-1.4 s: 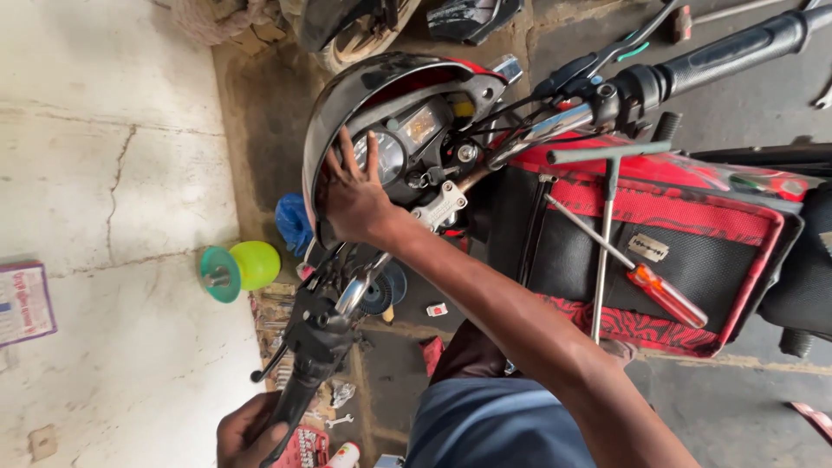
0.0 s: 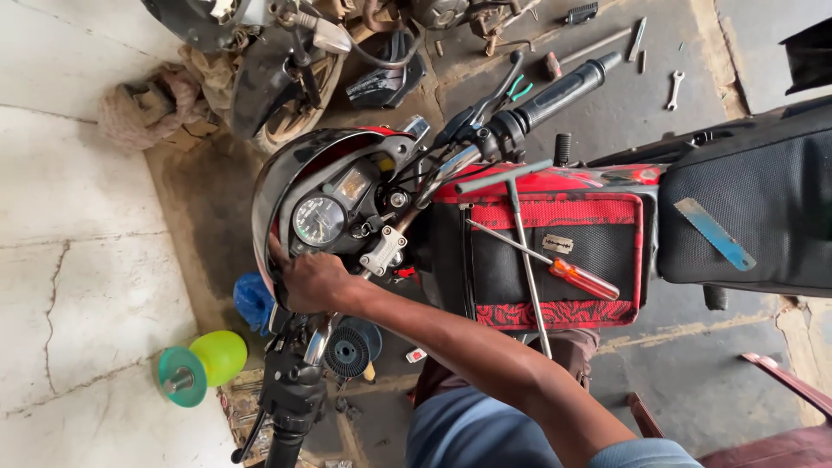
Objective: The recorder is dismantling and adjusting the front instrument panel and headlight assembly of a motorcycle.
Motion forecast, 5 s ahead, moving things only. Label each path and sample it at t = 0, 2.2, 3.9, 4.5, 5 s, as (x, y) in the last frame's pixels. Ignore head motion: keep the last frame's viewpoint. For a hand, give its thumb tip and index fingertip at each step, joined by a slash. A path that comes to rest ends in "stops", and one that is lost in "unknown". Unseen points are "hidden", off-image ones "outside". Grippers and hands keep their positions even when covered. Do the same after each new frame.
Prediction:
left hand: (304, 453)/(304, 433) outside unknown
right hand: (301, 290)/(286, 248) (291, 298)/(279, 262) (296, 298)/(280, 264) (305, 280)/(287, 260) (307, 296)/(291, 266)

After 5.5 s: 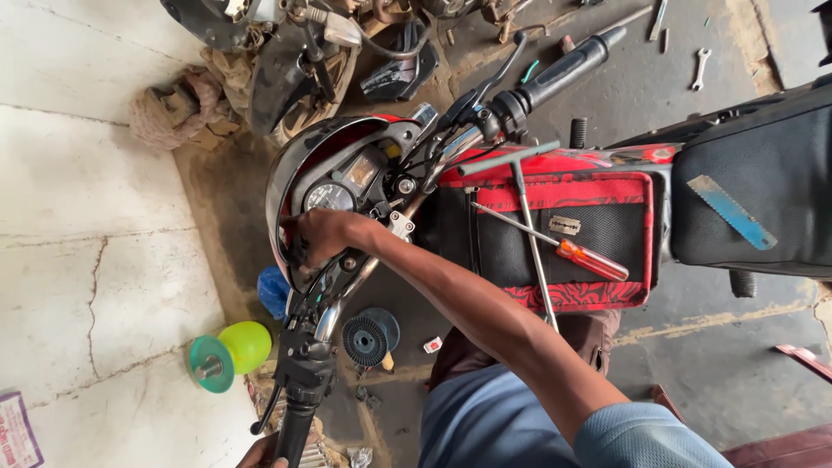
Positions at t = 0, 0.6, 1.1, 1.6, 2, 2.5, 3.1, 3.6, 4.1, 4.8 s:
motorcycle instrument panel with speedometer: (343, 190) (349, 181) (350, 158) (362, 152) (349, 142) (322, 164) (319, 177) stops
left hand: (285, 456)/(290, 434) (249, 440)/(223, 412) (312, 269)/(276, 206) (331, 207)/(294, 204) (335, 193)/(272, 154) (304, 208)/(242, 185) (308, 220)/(233, 196) (316, 236)/(250, 210) (333, 252)/(271, 214) (328, 227)/(262, 189)
right hand: (304, 272)/(287, 231) (322, 259)/(311, 223) (456, 365)/(445, 350) (461, 336)/(457, 336) (463, 339)/(437, 340) (464, 309)/(452, 318) (473, 318)/(469, 328) (483, 310)/(478, 322) (490, 307)/(486, 320) (497, 301)/(485, 310)

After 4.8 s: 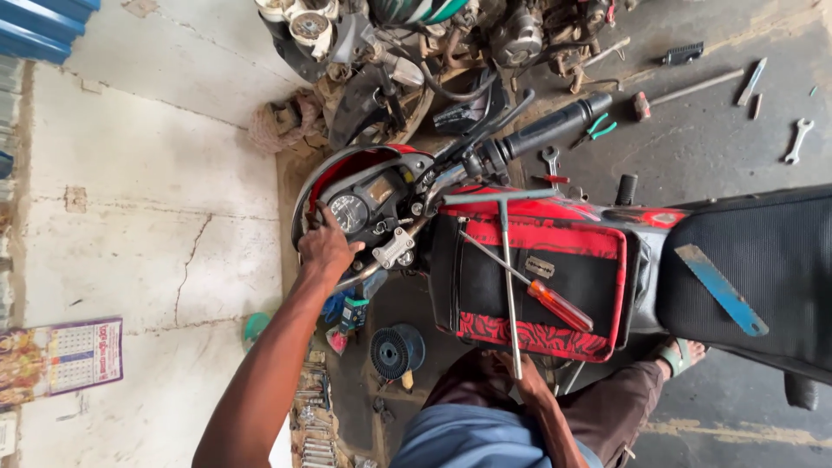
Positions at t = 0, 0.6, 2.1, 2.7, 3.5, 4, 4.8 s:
left hand: (361, 244)/(317, 202) (358, 237)/(309, 207) (362, 247)/(314, 216) (359, 233)/(323, 206) (364, 229)/(322, 202) (360, 242)/(316, 215) (363, 232)/(326, 217)
right hand: (501, 353)/(491, 359) (507, 351)/(500, 355) (523, 346)/(516, 345) (520, 348)/(515, 350) (525, 357)/(519, 354) (552, 362)/(549, 356) (578, 369)/(572, 363)

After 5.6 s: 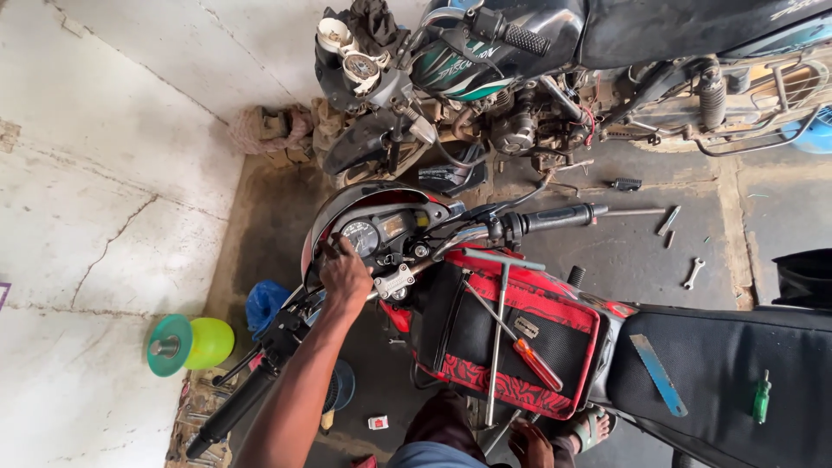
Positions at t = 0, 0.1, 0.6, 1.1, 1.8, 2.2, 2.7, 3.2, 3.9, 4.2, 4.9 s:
left hand: (370, 264)/(335, 235) (368, 264)/(333, 232) (360, 250)/(333, 226) (360, 253)/(329, 232) (383, 257)/(346, 227) (362, 249)/(329, 226) (365, 252)/(326, 223) (362, 258)/(331, 223) (361, 256)/(330, 221) (358, 257)/(328, 223) (365, 254)/(329, 222)
right hand: (524, 423)/(518, 417) (526, 424)/(519, 418) (527, 426)/(521, 419) (530, 431)/(523, 423) (530, 431)/(524, 424) (531, 437)/(523, 428) (538, 434)/(529, 429) (537, 432)/(529, 428) (540, 435)/(529, 429) stops

